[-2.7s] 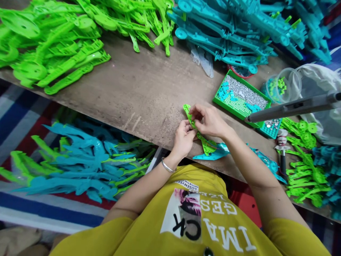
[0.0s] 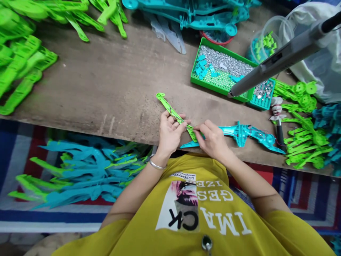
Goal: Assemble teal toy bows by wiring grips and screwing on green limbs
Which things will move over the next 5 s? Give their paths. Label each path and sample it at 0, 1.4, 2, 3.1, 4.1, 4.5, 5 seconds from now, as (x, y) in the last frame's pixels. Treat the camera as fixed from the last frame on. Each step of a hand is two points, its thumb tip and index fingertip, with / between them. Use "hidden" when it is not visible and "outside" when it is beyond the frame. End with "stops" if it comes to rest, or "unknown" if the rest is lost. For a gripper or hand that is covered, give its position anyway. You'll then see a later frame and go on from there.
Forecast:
teal toy bow body: (241, 133) (245, 134) (244, 133) (248, 131) (254, 131) (255, 131) (252, 128)
left hand: (189, 123)/(175, 113) (201, 142)/(196, 121) (204, 141)/(204, 130) (205, 143)/(208, 130) (203, 143)/(209, 131) (202, 143)/(208, 131) (201, 139)/(209, 129)
right hand: (196, 130)/(193, 132) (206, 131)/(200, 132) (211, 131)/(205, 133) (216, 128)/(212, 132) (226, 128)/(219, 129) (226, 129)/(222, 130) (228, 129)/(222, 129)

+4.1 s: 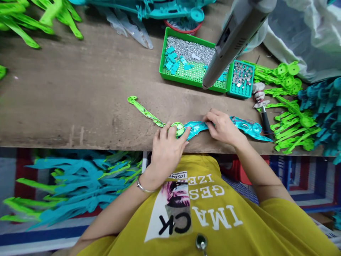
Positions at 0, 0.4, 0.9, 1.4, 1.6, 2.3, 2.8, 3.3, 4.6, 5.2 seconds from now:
teal toy bow body: (233, 122) (236, 122) (233, 119) (233, 119) (234, 119) (225, 121) (221, 123) stops
translucent plastic blade insert: hidden hidden hidden hidden hidden (107, 48) (135, 135) (152, 119) (152, 118) (153, 121)
left hand: (185, 142)/(190, 128) (184, 142)/(189, 129) (184, 138)/(191, 126) (137, 62)/(143, 62) (143, 45)/(140, 34) (127, 86)/(125, 84) (149, 138)/(149, 130) (163, 125)/(144, 102) (161, 122)/(139, 98) (144, 103)/(142, 95)
right hand: (208, 123)/(201, 125) (208, 124)/(205, 125) (212, 123)/(206, 124) (212, 122)/(205, 124) (212, 122)/(205, 124) (216, 118)/(212, 119) (172, 147)/(157, 143) (185, 121)/(179, 116) (167, 131)/(165, 120) (166, 131)/(163, 123)

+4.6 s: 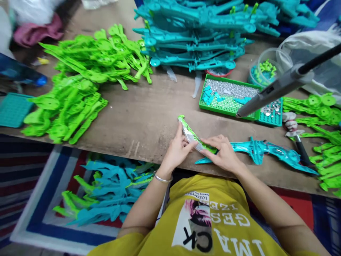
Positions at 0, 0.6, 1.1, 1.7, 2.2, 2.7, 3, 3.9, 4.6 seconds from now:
green ribbed limb half: (195, 137) (194, 136) (195, 139) (182, 127) hidden hidden hidden hidden hidden
green smooth limb cover: hidden hidden hidden (173, 127) (190, 129) (191, 131) (194, 135) (196, 137) (196, 133)
left hand: (197, 142)/(181, 121) (185, 126)/(182, 119) (142, 78)/(141, 76) (156, 116)/(151, 106) (175, 114)/(177, 110) (181, 117)/(179, 111) (181, 117)/(180, 112) (183, 114)/(180, 116) (211, 144)/(201, 138)
right hand: (201, 151)/(199, 141) (200, 150)/(197, 143) (203, 148)/(200, 141) (198, 146)/(187, 133) (197, 142)/(193, 136) (196, 141)/(193, 136) (190, 132)/(190, 128) (186, 133)/(184, 133) (208, 149)/(205, 145)

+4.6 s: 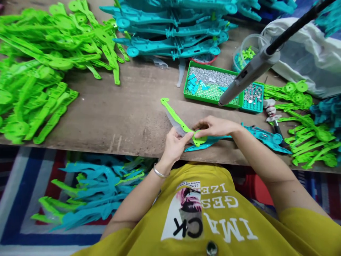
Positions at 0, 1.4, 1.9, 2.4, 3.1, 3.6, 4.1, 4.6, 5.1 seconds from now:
teal toy bow body: (243, 131) (240, 120) (230, 112) (227, 113) (235, 135) (232, 133) (220, 112) stops
translucent plastic blade insert: (176, 125) (185, 118) stops
green smooth limb cover: (181, 123) (190, 117) (190, 117) (190, 117) (191, 116) (190, 115) stops
gray electric screwdriver: (249, 75) (248, 62) (243, 59) (236, 56) (223, 89) (211, 119) (237, 55) (228, 49) (202, 73)
left hand: (195, 133)/(187, 128) (199, 141)/(188, 125) (202, 144)/(193, 125) (203, 143)/(194, 125) (205, 143)/(201, 127) (203, 141)/(201, 133) (210, 145)/(208, 128) (207, 142)/(209, 128) (207, 140)/(209, 129)
right hand: (193, 138)/(191, 135) (223, 83)/(232, 68) (216, 65)/(210, 70) (212, 65)/(210, 68) unknown

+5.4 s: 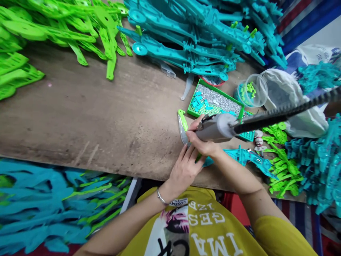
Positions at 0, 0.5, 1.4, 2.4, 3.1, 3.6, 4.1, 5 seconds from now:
teal toy bow body: (241, 156) (241, 156) (241, 156) (241, 156) hidden hidden (235, 165) (218, 163)
green smooth limb cover: (186, 127) (189, 132) (188, 131) (196, 134) (142, 121) stops
gray electric screwdriver: (214, 129) (246, 96) (233, 82) (256, 99) (258, 113) stops
green ribbed limb half: hidden hidden hidden hidden hidden (276, 151) (281, 161) (263, 175)
right hand: (185, 134)/(190, 134) (217, 92)/(218, 89) (196, 86)/(197, 81) (214, 109)/(221, 94) (286, 160)/(279, 154) (285, 161)/(283, 154) (277, 166)/(279, 168) (254, 181)/(246, 177)

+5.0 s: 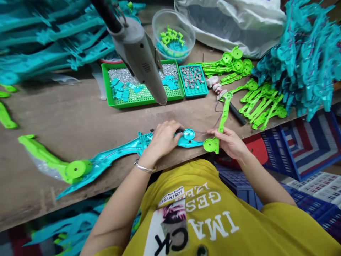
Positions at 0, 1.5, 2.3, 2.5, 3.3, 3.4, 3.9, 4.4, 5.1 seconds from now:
teal toy bow body: (144, 143) (146, 146) (122, 149) (116, 150) stops
green ribbed limb half: (223, 121) (204, 121) (189, 131) (186, 132) (182, 135) (181, 135) (183, 133) (181, 137) (179, 139)
thin red and blue wire: (205, 132) (205, 132) (178, 134) (177, 136) (159, 112) (158, 107) (158, 105) (161, 108) (163, 107)
left hand: (181, 134)/(184, 132) (185, 145)/(182, 132) (164, 150)/(168, 141) (159, 152)/(164, 143) (182, 139)/(180, 136) (182, 137)/(181, 136) (182, 142)/(180, 134) (178, 143)/(180, 138) (179, 145)/(185, 136)
right hand: (213, 133)/(211, 133) (193, 126)/(206, 119) (215, 105)/(205, 102) (210, 111)/(200, 109) (177, 134)/(183, 132) (176, 133)/(182, 133) (179, 132)/(179, 122) (181, 135)/(178, 125) (184, 132)/(178, 126)

